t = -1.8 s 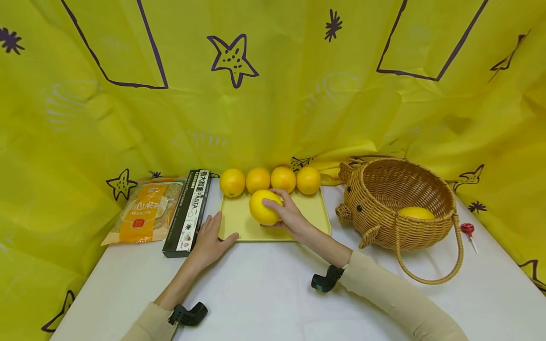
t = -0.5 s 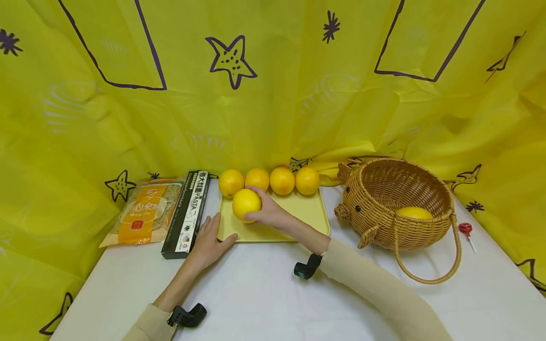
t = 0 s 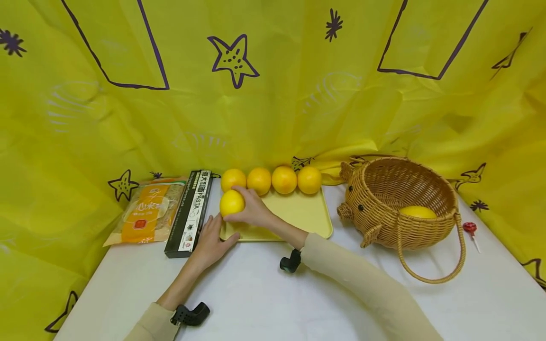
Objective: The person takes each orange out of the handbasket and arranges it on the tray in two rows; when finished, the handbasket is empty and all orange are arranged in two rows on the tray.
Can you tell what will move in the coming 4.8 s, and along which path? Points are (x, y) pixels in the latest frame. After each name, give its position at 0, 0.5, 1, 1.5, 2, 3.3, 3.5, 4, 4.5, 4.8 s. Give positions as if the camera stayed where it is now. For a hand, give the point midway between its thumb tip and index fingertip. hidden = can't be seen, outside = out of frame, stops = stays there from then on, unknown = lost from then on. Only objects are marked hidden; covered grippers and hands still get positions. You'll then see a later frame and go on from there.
right hand: (231, 203) (230, 203) (229, 201) (227, 201) (232, 201) (358, 219) (384, 189) (404, 145) (394, 158) (395, 163)

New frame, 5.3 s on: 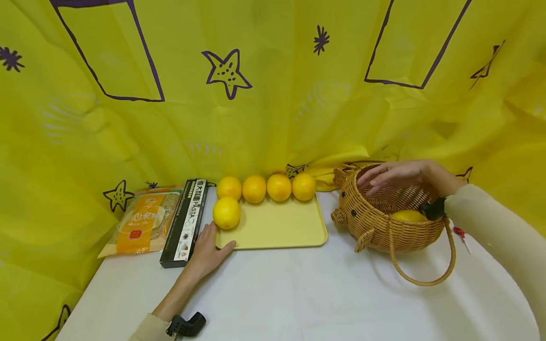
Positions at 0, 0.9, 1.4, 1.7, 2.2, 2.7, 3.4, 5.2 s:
right hand: (369, 185) (359, 202) (364, 205) (370, 212) (374, 217) (376, 220) (377, 226) (395, 149)

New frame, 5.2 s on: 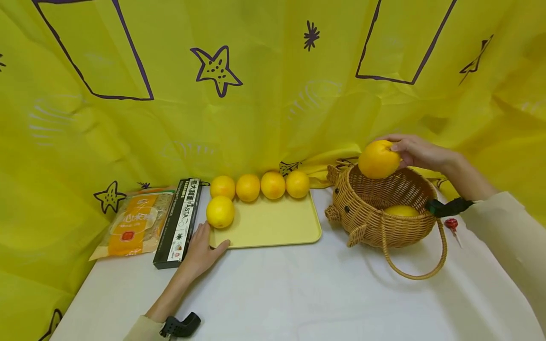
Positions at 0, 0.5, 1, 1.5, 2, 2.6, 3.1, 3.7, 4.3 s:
orange: (379, 159) (346, 152) (315, 165) (271, 181) (257, 192) (246, 205) (246, 209) stops
right hand: (386, 145) (355, 141) (321, 159) (279, 174) (261, 187) (246, 204) (247, 213) (247, 213) (265, 219)

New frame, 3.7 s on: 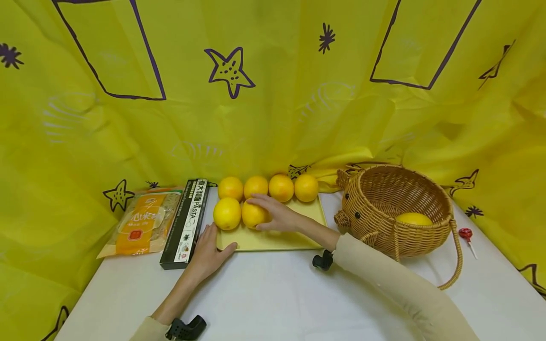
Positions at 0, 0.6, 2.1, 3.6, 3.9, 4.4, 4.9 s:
right hand: (255, 215) (274, 222) (418, 201) (414, 138) (406, 151) (396, 174) (390, 190)

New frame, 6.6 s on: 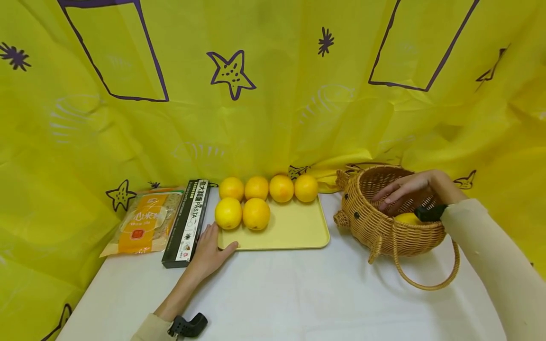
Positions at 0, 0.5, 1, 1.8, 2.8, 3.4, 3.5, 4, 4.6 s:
orange: (409, 220) (409, 220) (409, 220) (411, 223) (409, 222) hidden hidden hidden (389, 196)
right hand: (386, 202) (387, 203) (388, 208) (396, 220) (399, 223) (389, 225) (389, 225) (386, 220) (398, 184)

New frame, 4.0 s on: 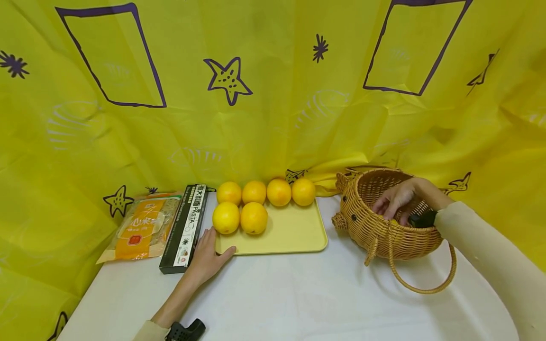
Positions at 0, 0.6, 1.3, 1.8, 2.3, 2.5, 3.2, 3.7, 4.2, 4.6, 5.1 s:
orange: hidden (385, 198) (371, 168) (307, 201) (305, 192) (306, 190) (310, 185) (309, 187) (308, 190) (308, 190) (308, 196)
right hand: (383, 222) (393, 186) (387, 170) (320, 203) (317, 194) (319, 191) (326, 187) (326, 189) (324, 191) (326, 191) (319, 193)

